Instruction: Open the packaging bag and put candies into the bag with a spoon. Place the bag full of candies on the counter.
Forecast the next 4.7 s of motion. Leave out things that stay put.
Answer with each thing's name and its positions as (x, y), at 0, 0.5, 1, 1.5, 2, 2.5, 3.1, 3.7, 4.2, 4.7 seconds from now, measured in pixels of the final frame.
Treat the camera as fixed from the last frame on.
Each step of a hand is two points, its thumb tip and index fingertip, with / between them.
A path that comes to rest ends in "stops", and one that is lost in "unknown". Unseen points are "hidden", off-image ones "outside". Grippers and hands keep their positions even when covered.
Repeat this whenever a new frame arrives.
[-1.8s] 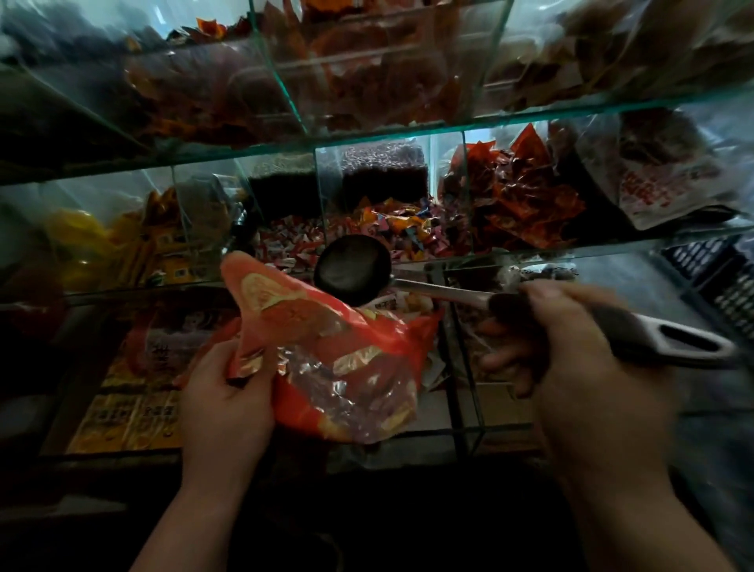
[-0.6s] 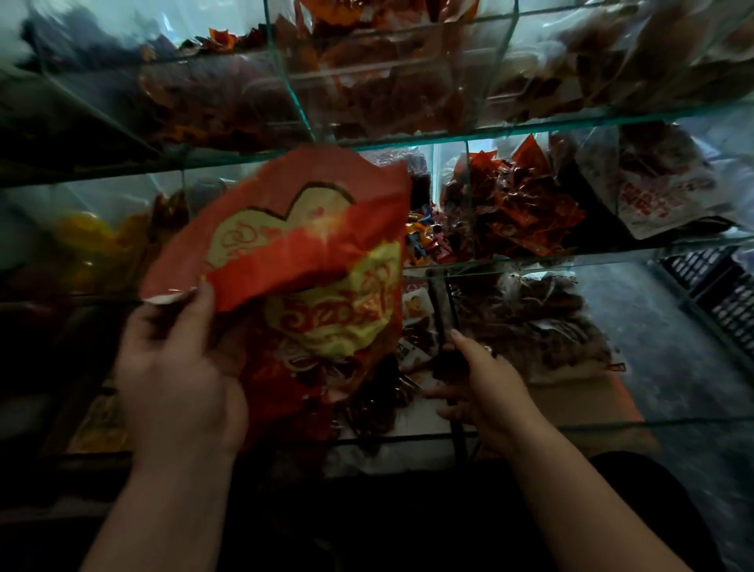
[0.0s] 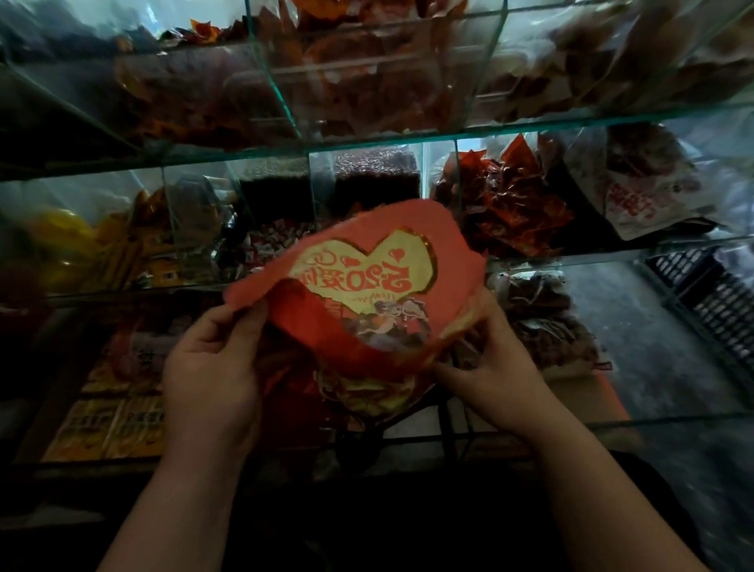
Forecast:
red candy bag with gold heart: (365, 307) (392, 294) (379, 317) (386, 367) (406, 422) (386, 418) (414, 391) (419, 408) (464, 354) (555, 364)
left hand: (260, 299)/(269, 296) (312, 313)/(300, 303) (259, 304)/(273, 320) (294, 342)/(299, 331) (241, 392)/(273, 383) (372, 401)/(381, 383) (384, 383)/(376, 358) (392, 423)/(399, 401) (435, 349)/(422, 325) (495, 350)/(485, 333)
right hand: (419, 361)/(447, 283) (416, 278)/(419, 275) (452, 273)/(451, 286) (476, 339)/(456, 321) (500, 349)/(485, 347) (466, 290)/(447, 281) (430, 385)/(423, 353) (470, 379)/(458, 374) (488, 373)/(478, 340) (588, 362)/(582, 343)

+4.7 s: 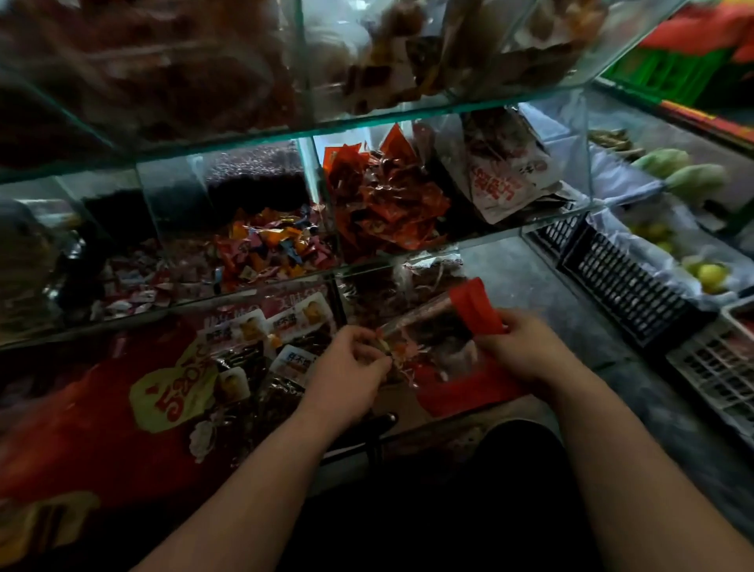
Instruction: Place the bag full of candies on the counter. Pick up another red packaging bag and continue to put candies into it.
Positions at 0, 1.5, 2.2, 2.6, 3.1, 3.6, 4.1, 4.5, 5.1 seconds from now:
metal ladle with black handle: (344, 439) (345, 442) (302, 408) (296, 360) (220, 382) (262, 389) (333, 321) (349, 360) (332, 330)
red candy bag with gold heart: (450, 351) (376, 398) stops
red candy bag with gold heart: (106, 430) (53, 429) (80, 430) (92, 412) (87, 444) (115, 445) (190, 409) (224, 423) (203, 429)
left hand: (388, 352)/(376, 336) (144, 413)/(129, 409) (281, 415)/(297, 405) (122, 398)/(109, 382) (60, 401)/(67, 419) (75, 383)/(78, 403) (104, 441)/(145, 454) (192, 427)/(133, 400) (138, 436)/(144, 458)
right hand: (476, 346)/(469, 329) (314, 444)/(319, 412) (262, 446)/(249, 414) (216, 356)/(249, 362) (77, 380)/(104, 362) (172, 374)/(157, 378) (256, 314)/(244, 317) (261, 349)/(266, 335) (249, 328)/(242, 327)

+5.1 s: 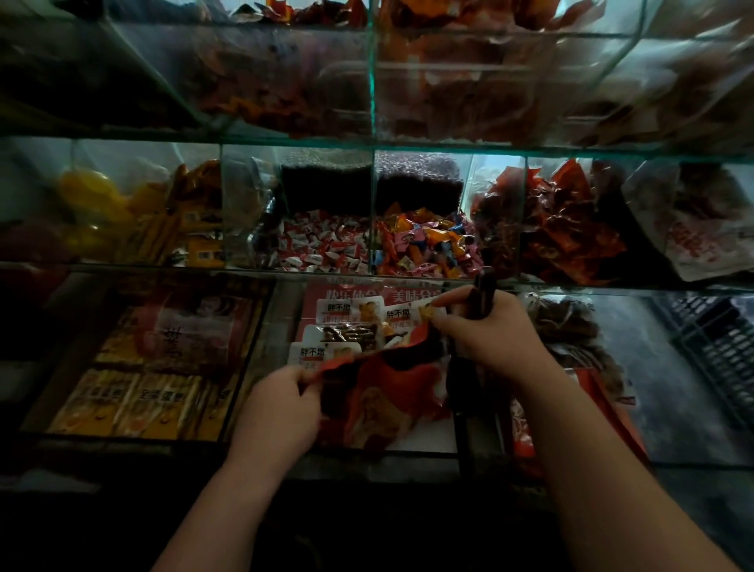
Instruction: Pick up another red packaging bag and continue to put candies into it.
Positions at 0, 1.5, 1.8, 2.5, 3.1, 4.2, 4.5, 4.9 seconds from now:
metal ladle with black handle: (474, 336) hidden (425, 341) (427, 385) (438, 384) (472, 364) (476, 391) (441, 371)
red candy bag with gold heart: (383, 389) (366, 383) (367, 378) (380, 386) (387, 405) (392, 383) (386, 385) (400, 395)
left hand: (316, 376)/(320, 396) (349, 347)/(325, 331) (338, 416)/(355, 421) (348, 382)/(331, 360) (334, 368)/(349, 394) (335, 380)/(329, 379) (327, 364)/(323, 385) (395, 384)/(378, 355)

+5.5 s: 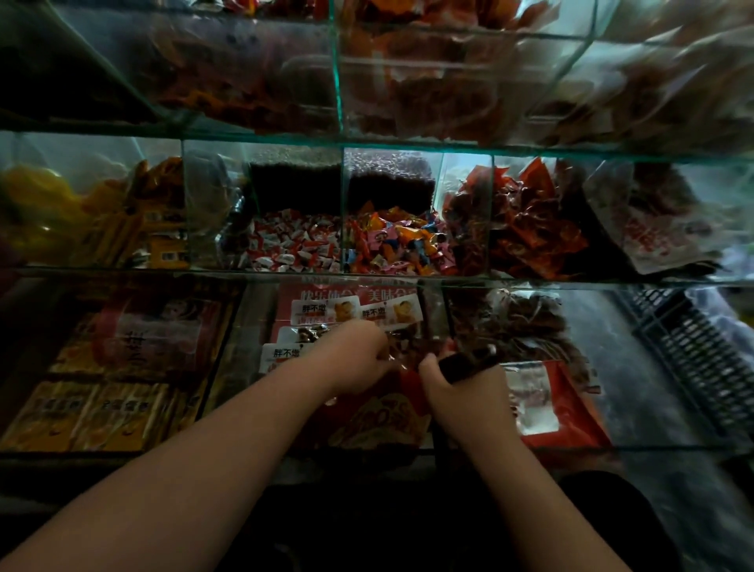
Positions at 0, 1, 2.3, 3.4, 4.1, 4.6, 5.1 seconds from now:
metal ladle with black handle: (438, 372) (413, 411) (453, 371) (410, 400) (434, 404) (474, 391) (520, 381)
red candy bag with gold heart: (379, 407) (361, 395) (378, 396) (361, 394) (363, 400) (377, 410) (396, 412)
scoop of colorful wrapped candies: hidden hidden hidden (331, 416) (325, 407) (349, 387) (378, 382)
left hand: (397, 360)/(381, 369) (341, 391)/(320, 348) (312, 390)/(327, 363) (314, 406)/(321, 399) (314, 397)/(312, 386) (363, 390)/(357, 361) (380, 380)/(362, 349)
right hand: (426, 358)/(436, 387) (405, 416)/(407, 403) (446, 347)/(443, 355) (402, 377)/(402, 406) (437, 376)/(434, 403) (482, 361)/(476, 394) (526, 347)/(520, 386)

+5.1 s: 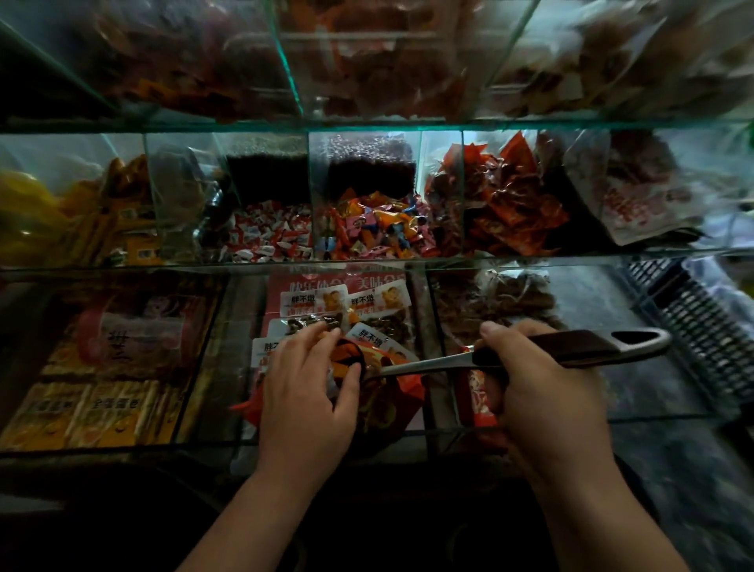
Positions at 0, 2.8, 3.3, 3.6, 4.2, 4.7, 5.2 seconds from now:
metal ladle with black handle: (483, 357) hidden (373, 377) (356, 391) (380, 387) (401, 392) (366, 396)
red candy bag with gold heart: (371, 395) (354, 402) (334, 390) (341, 382) (337, 405) (345, 401) (322, 403)
left hand: (354, 365)/(337, 335) (259, 371)/(256, 384) (289, 342)/(289, 381) (290, 356)/(286, 395) (282, 366)/(285, 395) (289, 355)/(278, 395) (272, 361)/(275, 397)

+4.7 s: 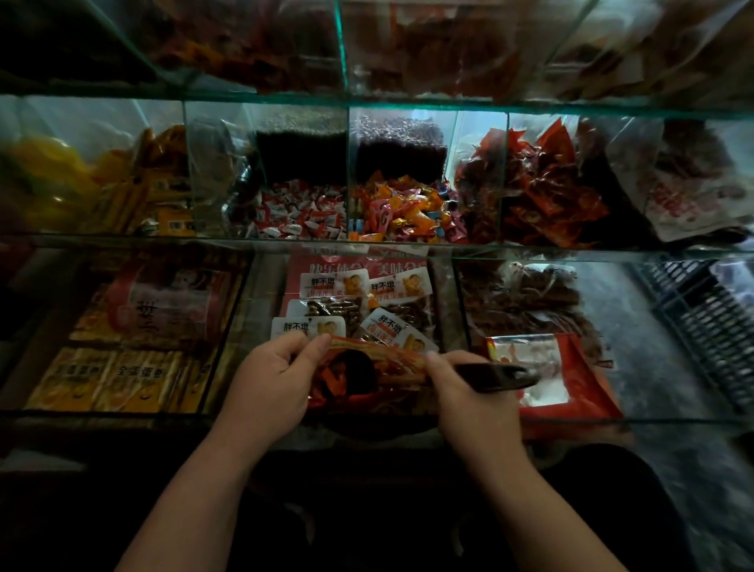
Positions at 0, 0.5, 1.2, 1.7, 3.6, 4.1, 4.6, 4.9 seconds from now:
metal ladle with black handle: (434, 376) (398, 379) (415, 385) (446, 381) (495, 244) (481, 283) (460, 342) (459, 357)
red candy bag with gold heart: (371, 383) (348, 384) (362, 384) (367, 388) (373, 384) (373, 384) (366, 385) (359, 377)
scoop of orange and pink wrapped candies: (333, 380) (326, 379) (315, 379) (319, 370) (411, 188) hidden hidden hidden
left hand: (324, 332)/(310, 372) (305, 338)/(309, 374) (293, 329)/(278, 366) (296, 332)/(283, 355) (389, 249)/(371, 195) (309, 348)/(295, 353) (282, 353)/(268, 361) (282, 314)/(274, 318)
right hand: (428, 350)/(417, 365) (388, 354)/(377, 368) (417, 358)/(410, 384) (473, 350)/(454, 368) (475, 240)/(466, 240) unknown

